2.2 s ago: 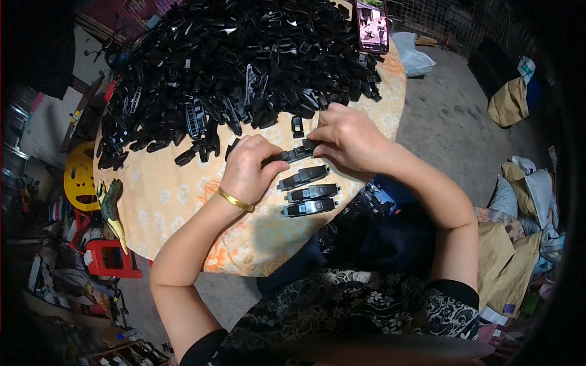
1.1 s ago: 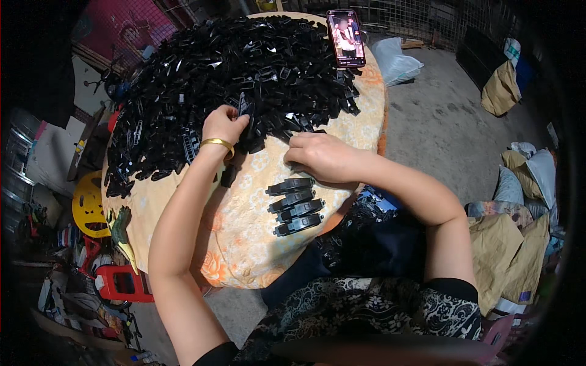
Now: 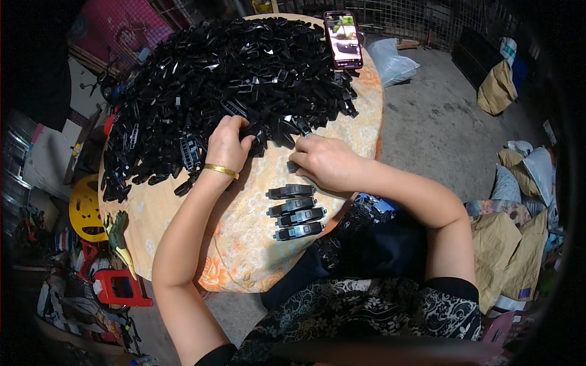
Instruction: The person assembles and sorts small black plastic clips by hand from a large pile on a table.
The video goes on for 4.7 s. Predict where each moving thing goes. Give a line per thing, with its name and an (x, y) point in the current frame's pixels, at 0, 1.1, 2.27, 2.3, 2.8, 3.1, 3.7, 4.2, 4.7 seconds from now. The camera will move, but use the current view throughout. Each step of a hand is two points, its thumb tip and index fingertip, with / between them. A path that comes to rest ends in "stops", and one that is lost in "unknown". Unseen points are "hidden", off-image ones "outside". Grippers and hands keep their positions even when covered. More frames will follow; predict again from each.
black plastic clip: (245, 134) (274, 178) (287, 192) stops
black plastic clip: hidden hidden (263, 166) (262, 168) (283, 173) (282, 177) (294, 187) stops
black plastic clip: hidden hidden hidden hidden hidden hidden hidden (264, 158) (289, 177)
left hand: (248, 134)/(243, 123) (276, 189)/(270, 181) (262, 168)/(250, 142) (268, 174)/(260, 152) (278, 182)/(276, 170) (284, 182)/(276, 176) (241, 152)/(221, 143) (255, 166)/(248, 154) (279, 191)/(276, 184)
right hand: (300, 175)/(297, 162) (295, 183)/(289, 171) (310, 159)/(307, 152) (309, 158)/(308, 150) (309, 170)/(305, 155) (300, 177)/(301, 166) (289, 161)/(280, 146) (297, 160)/(290, 150) (301, 160)/(292, 138)

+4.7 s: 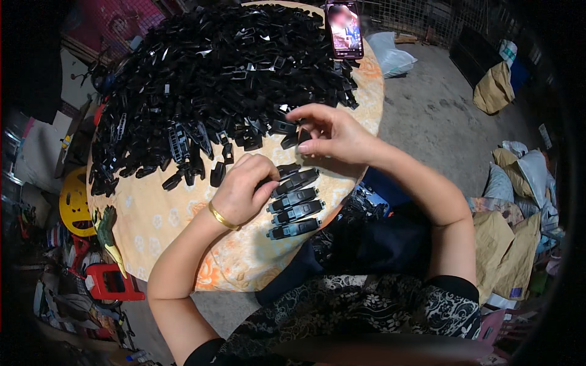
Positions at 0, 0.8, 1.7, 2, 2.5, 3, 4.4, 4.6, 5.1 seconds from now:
black plastic clip: (286, 170) (284, 168) (296, 183) (295, 183) (295, 183) (295, 183) hidden hidden hidden
black plastic clip: hidden hidden hidden hidden (279, 170) (281, 168) (323, 191) stops
left hand: (274, 184)/(271, 176) (281, 175)/(273, 164) (273, 177)/(261, 164) (217, 137)/(197, 131) (272, 179)/(269, 161) (271, 179)/(265, 168) (265, 167)/(247, 136) (260, 158)/(249, 130) (242, 146)/(241, 131)
right hand: (298, 151)/(289, 129) (305, 162)/(299, 146) (304, 172)/(299, 158) (301, 147)/(295, 133) (315, 160)/(306, 146) (304, 168)/(299, 154) (324, 306)/(285, 286) (354, 315)/(341, 293) (289, 183)/(277, 161)

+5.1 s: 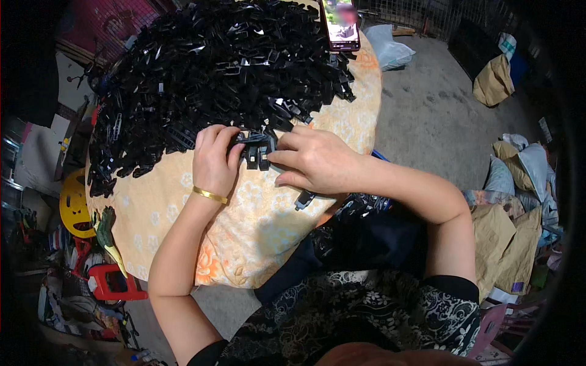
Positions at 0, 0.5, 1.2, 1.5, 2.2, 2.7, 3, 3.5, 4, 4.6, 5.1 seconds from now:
black plastic clip: (251, 140) (288, 180) (283, 180) (286, 179) (308, 210) stops
black plastic clip: hidden hidden hidden hidden hidden (198, 144) (276, 177) (276, 180) (277, 187) (283, 201) (283, 201)
left hand: (236, 142)/(234, 127) (279, 191)/(268, 178) (277, 190)/(268, 182) (280, 191)/(271, 183) (245, 160)/(227, 147) (213, 151)/(200, 137) (279, 192)/(272, 185) (279, 191)/(268, 179) (281, 200)/(268, 190) (251, 143)/(248, 123) (227, 105)/(233, 95)
right hand: (285, 178)/(271, 156) (305, 158)/(303, 144) (309, 179)/(303, 161) (313, 179)/(309, 164) (300, 194)/(298, 171) (305, 153)/(294, 138) (313, 163)/(305, 149) (298, 181)/(290, 163) (295, 193)/(291, 178) (289, 159)/(285, 146) (307, 166)/(301, 154)

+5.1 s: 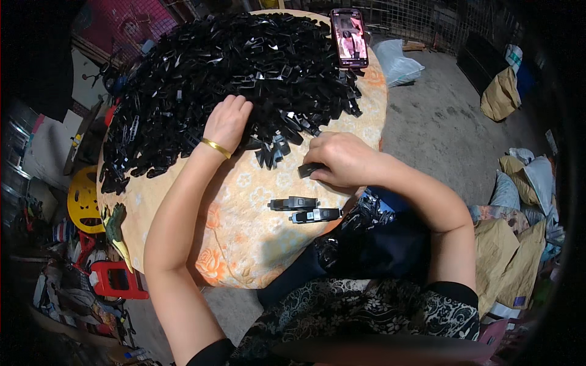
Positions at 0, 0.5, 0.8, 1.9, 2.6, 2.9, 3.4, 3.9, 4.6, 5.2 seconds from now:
black plastic clip: hidden (274, 168) (264, 167) (281, 180) (288, 183) (297, 193) (296, 204) stops
black plastic clip: hidden hidden hidden hidden hidden hidden hidden (246, 156) (285, 176) (278, 180)
left hand: (243, 116)/(249, 107) (264, 173)/(259, 158) (261, 177)/(261, 155) (279, 189)/(275, 177) (283, 194)/(284, 175) (288, 201)/(296, 181) (216, 145)/(222, 128) (250, 161)/(249, 148) (277, 186)/(273, 175) (268, 177)/(272, 166)
right hand: (315, 177)/(311, 166) (307, 172)/(305, 157) (307, 171)/(304, 157) (304, 185)/(302, 169) (321, 182)/(315, 155) (321, 171)/(321, 156) (315, 169)/(298, 151) (320, 175)/(311, 161) (307, 178)/(300, 161) (312, 189)/(306, 175)

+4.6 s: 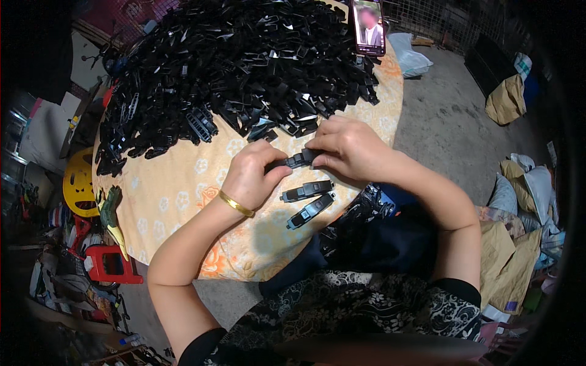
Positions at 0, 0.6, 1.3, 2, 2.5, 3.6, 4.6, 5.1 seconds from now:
black plastic clip: (295, 161) (289, 164) (296, 171) (312, 198) stops
black plastic clip: hidden hidden hidden hidden (270, 150) (298, 171) (306, 185) (313, 193)
left hand: (286, 171)/(283, 159) (277, 161)/(282, 149) (296, 184)/(290, 172) (226, 152)/(234, 129) (255, 163)/(250, 145) (293, 181)/(289, 166) (301, 186)/(295, 174) (272, 167)/(265, 157)
right hand: (319, 164)/(313, 146) (323, 176)/(319, 161) (312, 179)/(313, 168) (315, 147)/(309, 132) (317, 161)/(319, 154) (325, 177)/(326, 165) (321, 185)/(321, 173) (310, 143)/(305, 133)

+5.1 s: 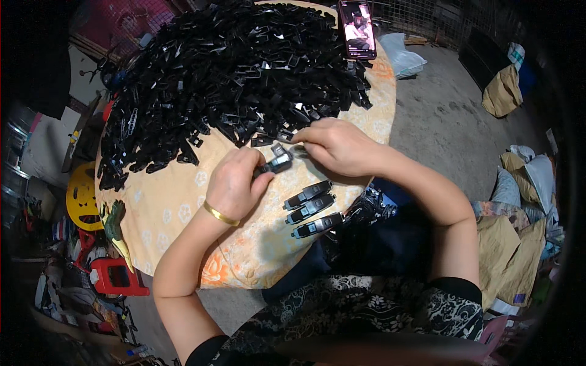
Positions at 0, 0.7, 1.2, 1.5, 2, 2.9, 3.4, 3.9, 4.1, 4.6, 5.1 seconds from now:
black plastic clip: (277, 165) (290, 175) (299, 176) (299, 177) (293, 180) (293, 180) (293, 180) (304, 187) (304, 199) stops
black plastic clip: hidden hidden hidden hidden hidden (245, 144) (279, 168) (271, 174) (278, 180) (292, 166) (304, 189)
left hand: (269, 176)/(260, 167) (284, 185)/(279, 174) (288, 187)/(283, 177) (291, 189)/(285, 179) (237, 142)/(243, 125) (245, 152)/(239, 136) (282, 178)/(281, 160) (261, 171)/(278, 155) (262, 174)/(277, 162) (286, 178)/(278, 167) (257, 149)/(249, 141)
right hand: (304, 151)/(299, 141) (317, 174)/(310, 159) (328, 176)/(330, 164) (321, 179)/(325, 168) (300, 172)/(291, 158) (310, 171)/(310, 159) (317, 155)/(313, 141) (317, 173)/(311, 158) (320, 188)/(310, 174) (318, 166)/(314, 153) (307, 172)/(303, 152)

